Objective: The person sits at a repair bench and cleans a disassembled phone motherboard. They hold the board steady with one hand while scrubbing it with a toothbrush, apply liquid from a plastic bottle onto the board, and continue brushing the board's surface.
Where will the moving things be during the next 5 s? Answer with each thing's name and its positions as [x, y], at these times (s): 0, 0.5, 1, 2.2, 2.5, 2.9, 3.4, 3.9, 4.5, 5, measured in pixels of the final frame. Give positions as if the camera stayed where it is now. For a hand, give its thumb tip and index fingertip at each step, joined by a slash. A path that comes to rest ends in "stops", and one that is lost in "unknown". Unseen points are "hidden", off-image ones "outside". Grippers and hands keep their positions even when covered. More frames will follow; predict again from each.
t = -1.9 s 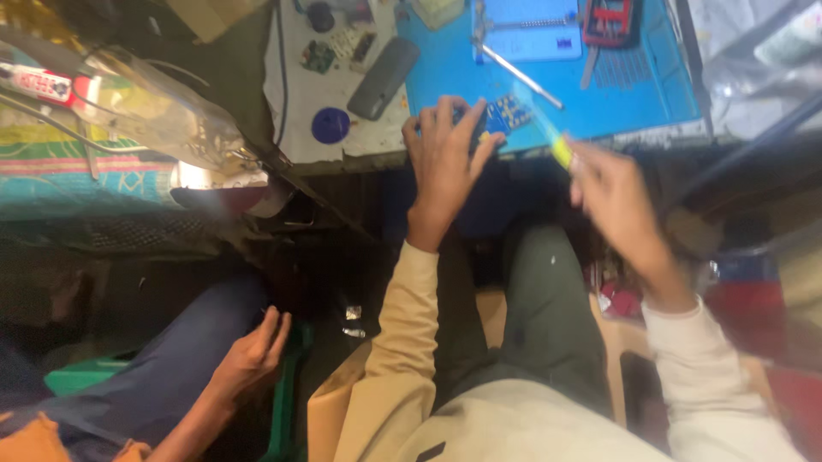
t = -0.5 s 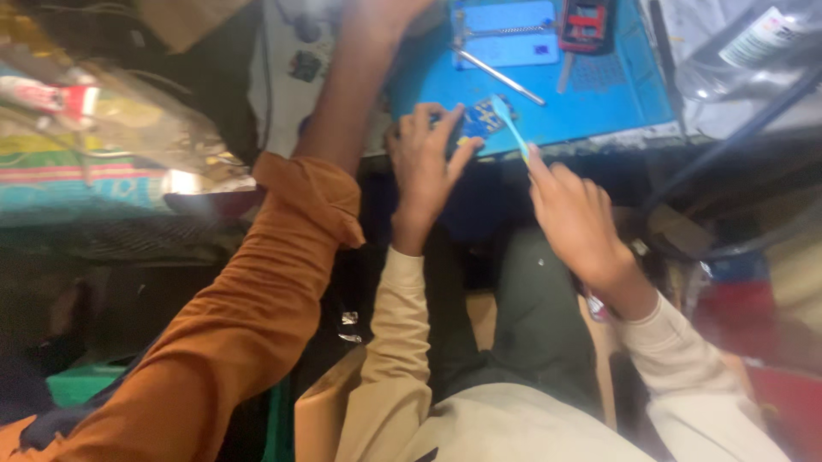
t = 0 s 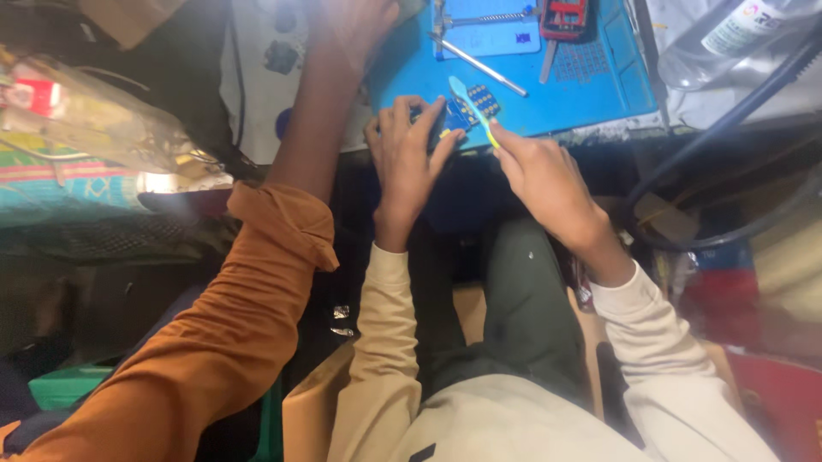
light blue and yellow-green toothbrush: [488, 130] [490, 129] [495, 137] [505, 121] [510, 149] [497, 144] [500, 148] [505, 121] [507, 126] [494, 143]
right hand: [500, 159]/[494, 130] [503, 160]/[498, 130] [505, 169]/[502, 137] [514, 155]/[512, 125] [518, 175]/[517, 144] [507, 173]/[506, 141] [511, 174]/[510, 144] [507, 160]/[506, 128] stops

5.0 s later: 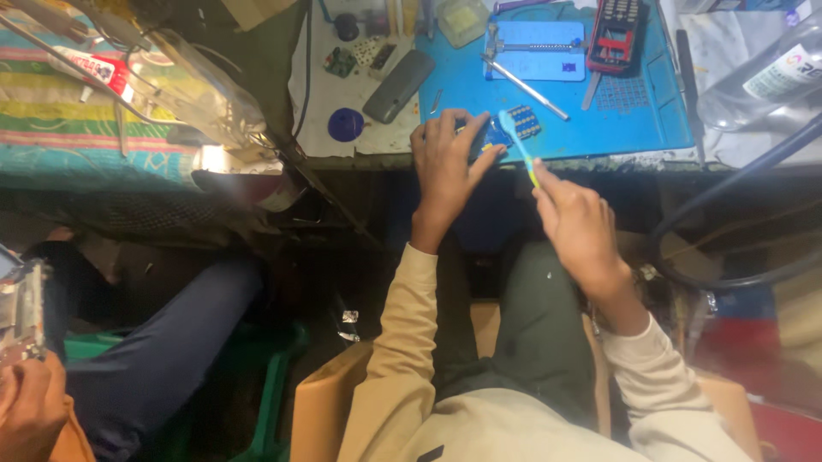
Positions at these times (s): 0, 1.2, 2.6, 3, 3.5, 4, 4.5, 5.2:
light blue and yellow-green toothbrush: [529, 164] [539, 144] [523, 169] [541, 149] [538, 160] [539, 182] [529, 155] [531, 158]

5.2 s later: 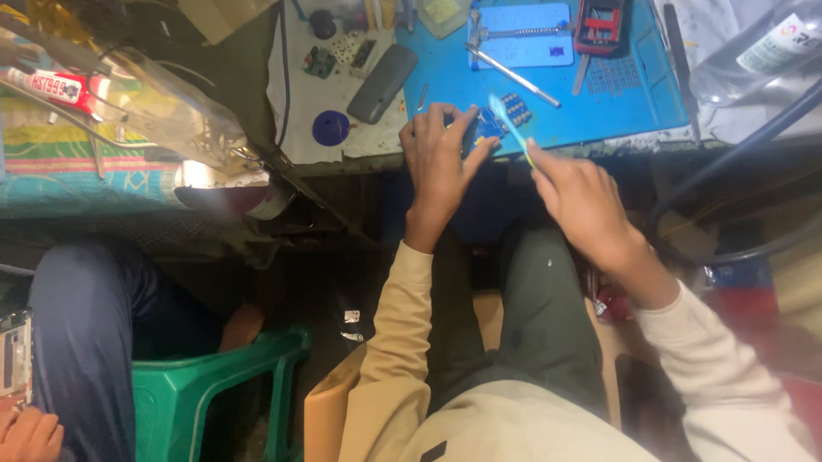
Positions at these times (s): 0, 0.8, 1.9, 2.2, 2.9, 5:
light blue and yellow-green toothbrush: [524, 146] [547, 194] [646, 54] stops
left hand: [495, 142]/[474, 108] [496, 147]/[472, 108] [489, 149]/[481, 115] [490, 149]/[480, 114] [499, 133]/[487, 94] unknown
right hand: [538, 177]/[531, 145] [554, 228]/[555, 197] [503, 97]/[498, 91] [504, 83]/[507, 75] [497, 78]/[509, 73] [549, 326]/[578, 292]

